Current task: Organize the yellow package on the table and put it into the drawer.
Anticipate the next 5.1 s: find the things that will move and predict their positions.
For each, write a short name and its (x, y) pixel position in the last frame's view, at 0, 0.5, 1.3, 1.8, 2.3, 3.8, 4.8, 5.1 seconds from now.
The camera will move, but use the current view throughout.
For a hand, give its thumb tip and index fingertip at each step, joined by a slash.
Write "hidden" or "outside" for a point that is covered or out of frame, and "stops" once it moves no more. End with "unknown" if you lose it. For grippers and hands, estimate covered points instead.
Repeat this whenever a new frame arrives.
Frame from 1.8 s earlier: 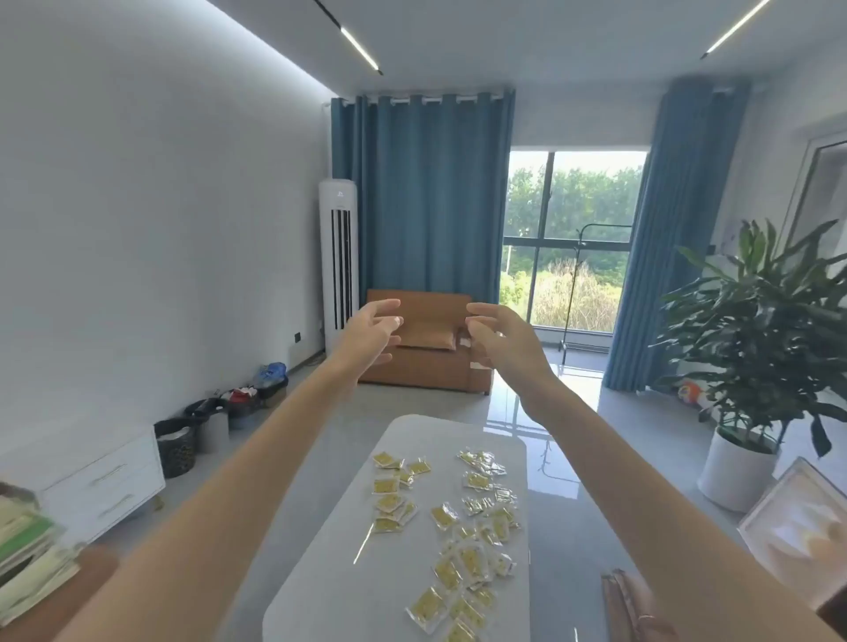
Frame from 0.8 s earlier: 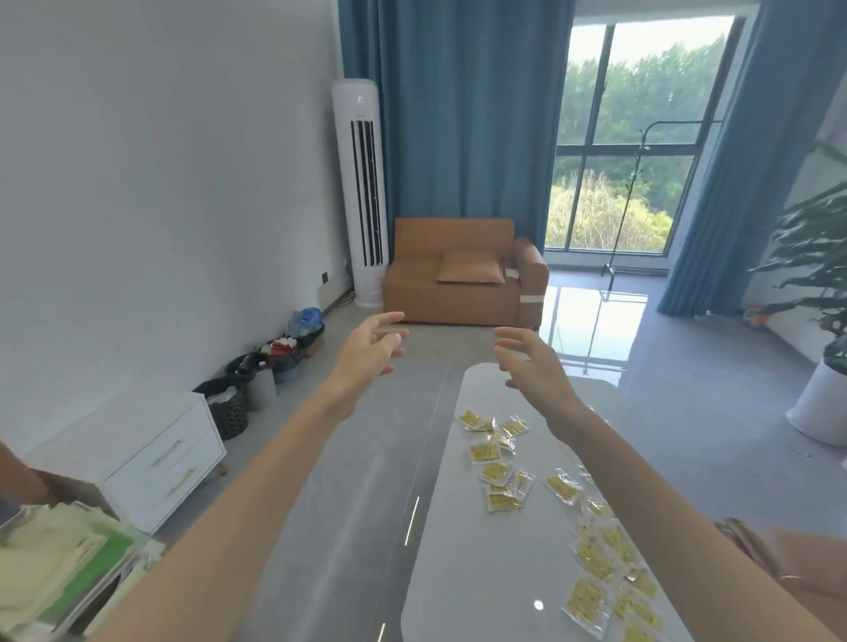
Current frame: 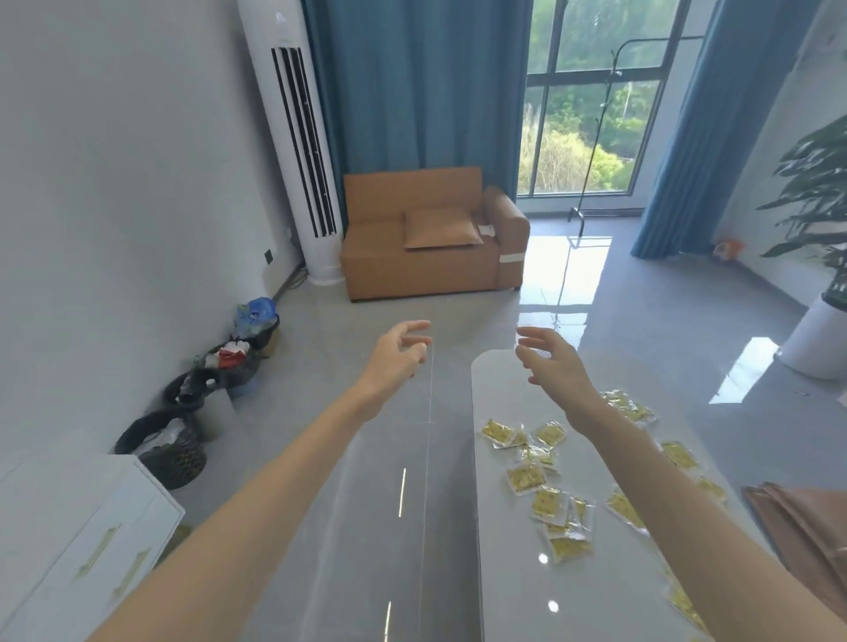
stack of yellow packets: (499, 433) (499, 433) (499, 433) (499, 433) (504, 437) (515, 437) (535, 384) (546, 401)
stack of yellow packets: (525, 478) (525, 478) (525, 478) (525, 478) (530, 489) (543, 465) (572, 433) (583, 469)
left hand: (419, 344)/(429, 322) (425, 342)/(439, 334) (487, 383)/(493, 382) (501, 414)/(508, 411) (499, 433)/(502, 424) (517, 434)/(509, 426) (537, 375)/(536, 375) (546, 396)/(547, 395)
right hand: (519, 346)/(516, 330) (485, 357)/(490, 348) (526, 419)/(539, 424) (525, 464)/(540, 476) (519, 467)/(537, 489) (542, 449)/(552, 458) (569, 412)/(576, 425) (578, 445)/(591, 458)

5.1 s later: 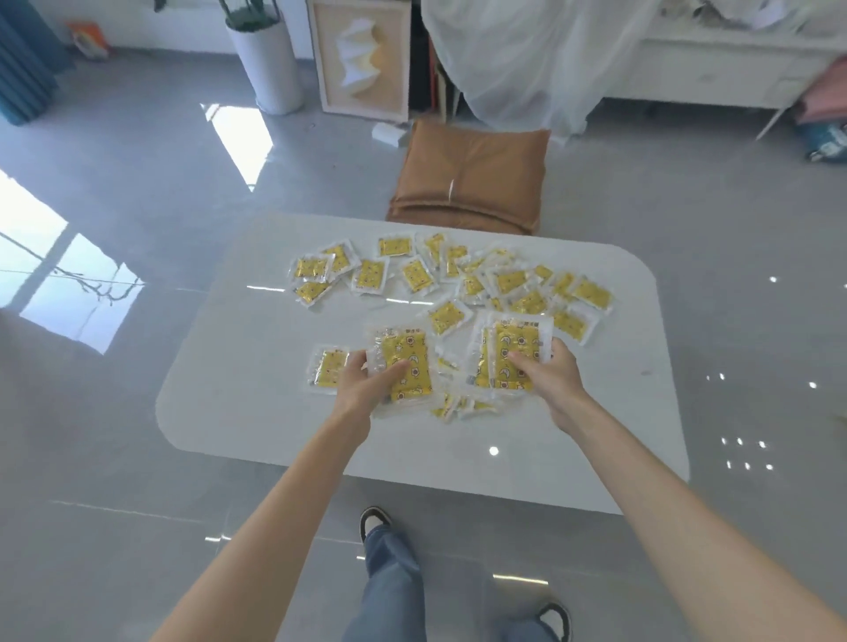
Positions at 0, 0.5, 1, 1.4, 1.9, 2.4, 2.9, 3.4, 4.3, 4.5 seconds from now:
stack of yellow packets: (405, 365) (734, 418) (816, 351) (833, 259) (836, 189) (751, 123) (654, 96) (629, 106) (519, 196) (501, 207)
stack of yellow packets: (511, 355) (846, 465) outside outside outside (791, 101) (667, 74) (609, 75) (489, 189) (476, 203)
left hand: (409, 364)/(395, 361) (726, 411)/(714, 422) (821, 350)/(800, 349) outside/(790, 252) outside/(783, 197) (753, 120)/(720, 128) (652, 89)/(624, 109) (624, 106)/(611, 124) (515, 202)/(509, 202) (498, 214)/(493, 213)
right hand: (509, 350)/(521, 342) outside outside outside outside (796, 94)/(783, 77) (670, 67)/(652, 55) (608, 67)/(580, 63) (485, 180)/(470, 203) (471, 196)/(458, 222)

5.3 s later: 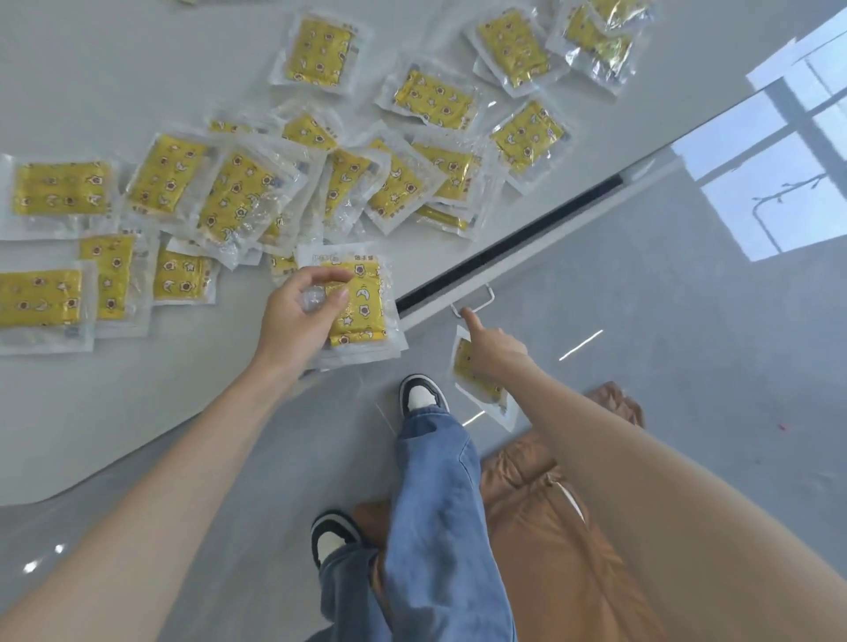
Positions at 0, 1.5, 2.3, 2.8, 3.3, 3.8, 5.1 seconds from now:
stack of yellow packets: (355, 303) (319, 482) (350, 413) (332, 373) (338, 364) (321, 376) (325, 382)
stack of yellow packets: (480, 375) (436, 401) (423, 371) (398, 342) (418, 346) (374, 346) (375, 352)
white table drawer: (479, 271) (485, 331) stops
left hand: (345, 286)/(352, 273) (307, 462)/(313, 450) (337, 403)/(338, 393) (332, 383)/(317, 348) (351, 419)/(372, 354) (337, 412)/(328, 361) (89, 440)/(97, 361)
right hand: (484, 349)/(463, 303) (438, 398)/(454, 362) (416, 371)/(442, 338) (391, 343)/(407, 314) (411, 348)/(427, 321) (381, 354)/(391, 306) (267, 336)/(246, 319)

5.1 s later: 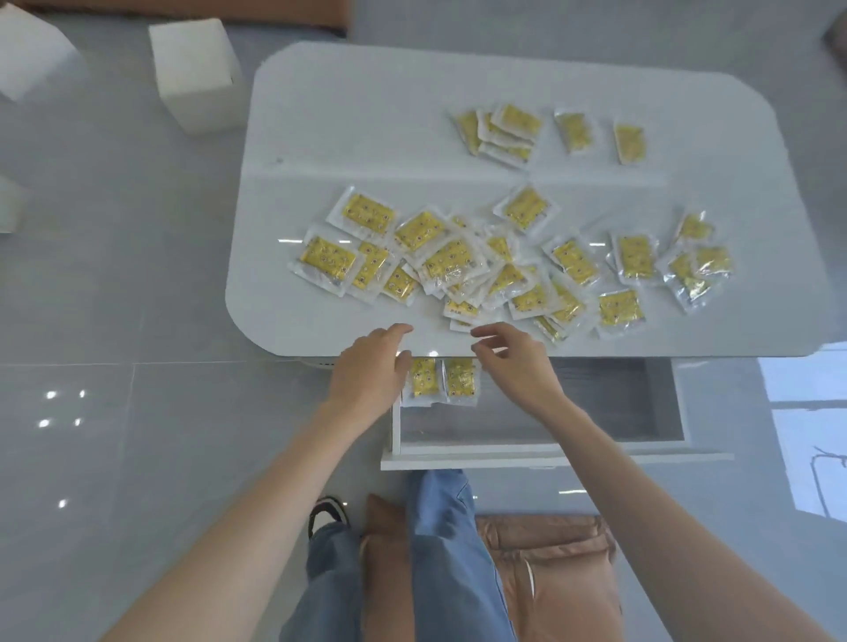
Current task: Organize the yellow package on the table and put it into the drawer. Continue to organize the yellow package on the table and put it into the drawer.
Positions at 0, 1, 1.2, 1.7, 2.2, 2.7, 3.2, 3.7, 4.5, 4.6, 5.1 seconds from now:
left hand: (405, 343)/(411, 317) outside outside outside outside outside outside outside outside/(637, 14) (636, 15)/(633, 45) (572, 116)/(607, 132)
right hand: (480, 342)/(470, 331) (102, 149)/(104, 133) outside/(3, 62) outside outside outside outside outside (559, 15)/(554, 46) (552, 41)/(546, 71) (521, 107)/(518, 136)

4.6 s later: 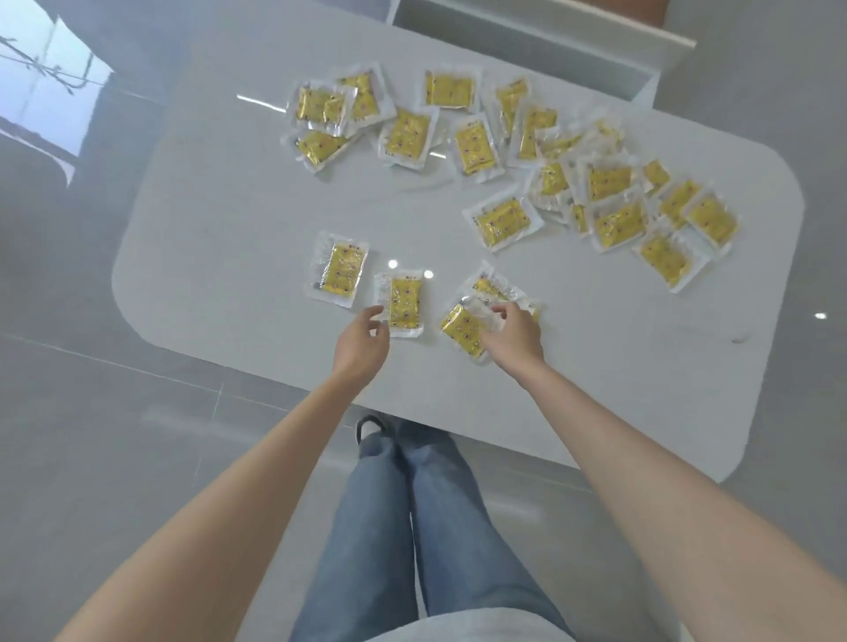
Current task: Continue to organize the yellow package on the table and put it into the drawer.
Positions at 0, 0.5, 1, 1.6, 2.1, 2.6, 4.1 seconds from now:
stack of yellow packets: (404, 302) (403, 300) (410, 305) (414, 296) (459, 308) (481, 303) (574, 389)
stack of yellow packets: (467, 328) (465, 326) (482, 319) (482, 326) (542, 299) (527, 301) (686, 468)
left hand: (381, 324)/(380, 305) (411, 312)/(374, 284) (415, 308)/(394, 296) (419, 300)/(403, 300) (465, 313)/(459, 311) (483, 307)/(473, 309) (583, 396)/(577, 384)
right hand: (486, 331)/(492, 309) (462, 343)/(483, 304) (483, 324)/(493, 299) (475, 345)/(497, 309) (524, 299)/(536, 303) (514, 299)/(524, 298) (683, 470)/(687, 452)

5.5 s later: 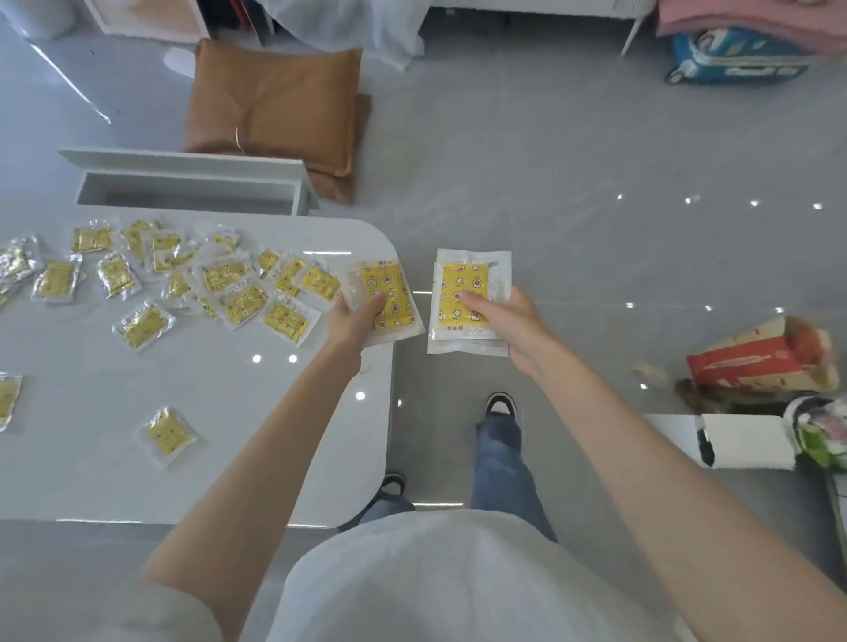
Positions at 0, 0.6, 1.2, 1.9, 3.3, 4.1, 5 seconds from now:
stack of yellow packets: (386, 297) (428, 173) (312, 57) (231, 3) (121, 140) (222, 211) (226, 245)
stack of yellow packets: (467, 298) (499, 118) outside outside (88, 109) (192, 211) (200, 237)
left hand: (382, 293)/(375, 287) (428, 168)/(413, 175) (310, 43)/(304, 71) outside/(226, 19) (108, 130)/(135, 158) (216, 208)/(233, 220) (226, 242)/(236, 259)
right hand: (457, 295)/(462, 285) (495, 116)/(488, 116) outside outside (88, 106)/(91, 119) (193, 210)/(193, 217) (206, 233)/(200, 244)

